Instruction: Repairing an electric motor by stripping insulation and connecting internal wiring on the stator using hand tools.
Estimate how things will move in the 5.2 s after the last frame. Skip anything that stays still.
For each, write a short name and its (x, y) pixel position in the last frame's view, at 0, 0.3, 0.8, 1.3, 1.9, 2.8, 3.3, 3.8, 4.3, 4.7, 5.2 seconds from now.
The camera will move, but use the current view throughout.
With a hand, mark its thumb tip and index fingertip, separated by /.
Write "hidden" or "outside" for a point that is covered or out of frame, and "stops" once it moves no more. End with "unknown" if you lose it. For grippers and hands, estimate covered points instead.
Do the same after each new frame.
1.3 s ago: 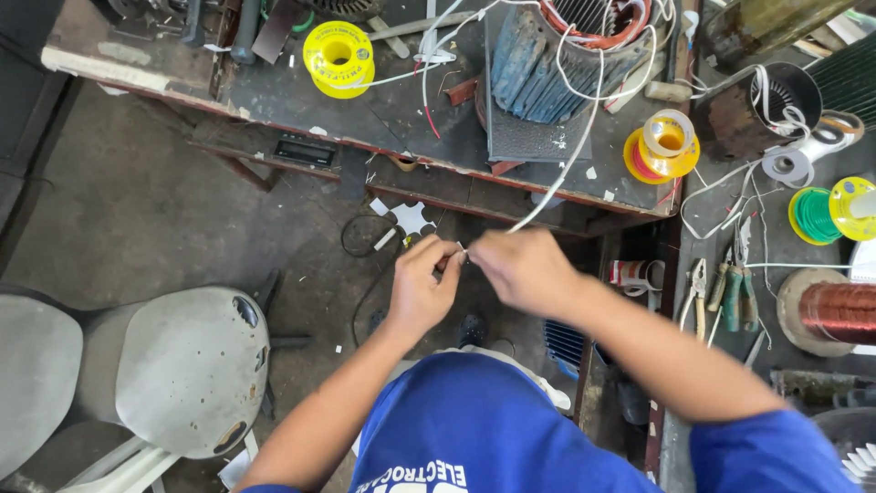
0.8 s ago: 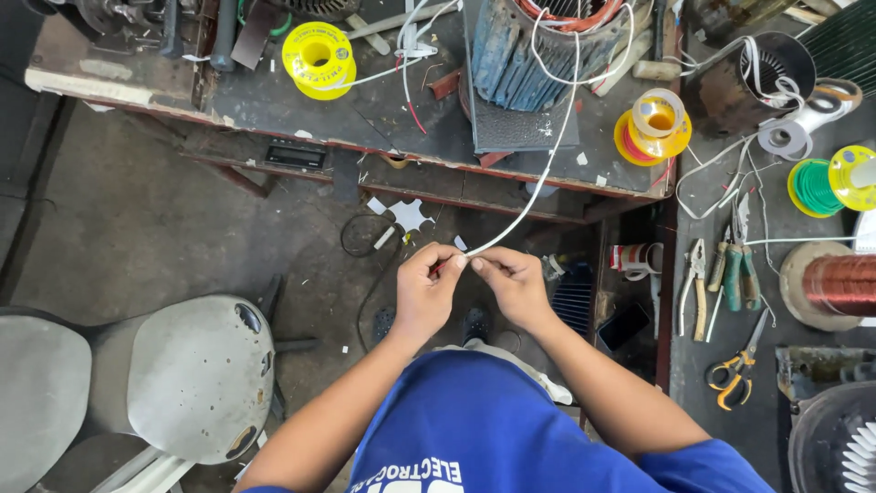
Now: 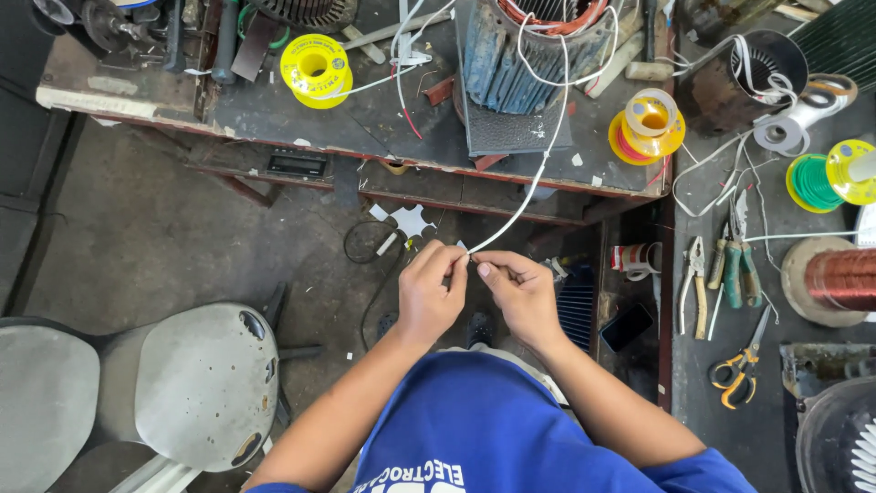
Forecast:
white-sleeved motor lead wire with red tip: (539, 173) (542, 173) (543, 169) (545, 169) (546, 173) (554, 188) (562, 196) (555, 194) (565, 185) stops
left hand: (462, 256)/(467, 261) (464, 259)/(469, 265) (463, 256)/(467, 258) (469, 259)/(475, 261) (463, 260)/(467, 257) (497, 278)/(507, 269) (520, 290)/(533, 274) (518, 292)/(530, 285) (518, 282)/(525, 275) stops
right hand: (481, 266)/(477, 257) (476, 263)/(471, 256) (475, 264)/(471, 259) (469, 258)/(465, 250) (476, 261)/(470, 259) (511, 284)/(513, 280) (529, 289)/(526, 295) (522, 290)/(520, 297) (541, 300)/(543, 287) (528, 291)/(531, 281) (529, 279)/(530, 294)

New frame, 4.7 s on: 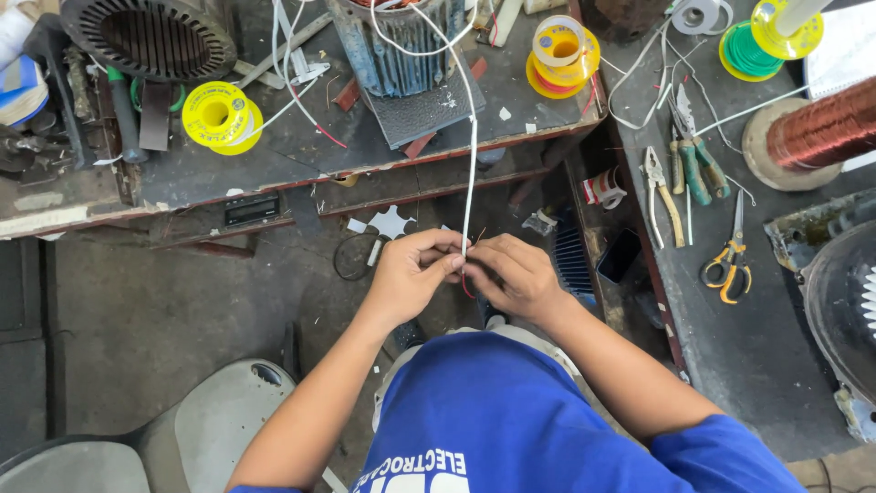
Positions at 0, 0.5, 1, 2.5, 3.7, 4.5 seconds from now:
right hand: (462, 264)/(462, 252) (471, 249)/(477, 263) (478, 257)/(474, 253) (471, 248)/(473, 262) (475, 257)/(475, 251) (475, 251)/(472, 249)

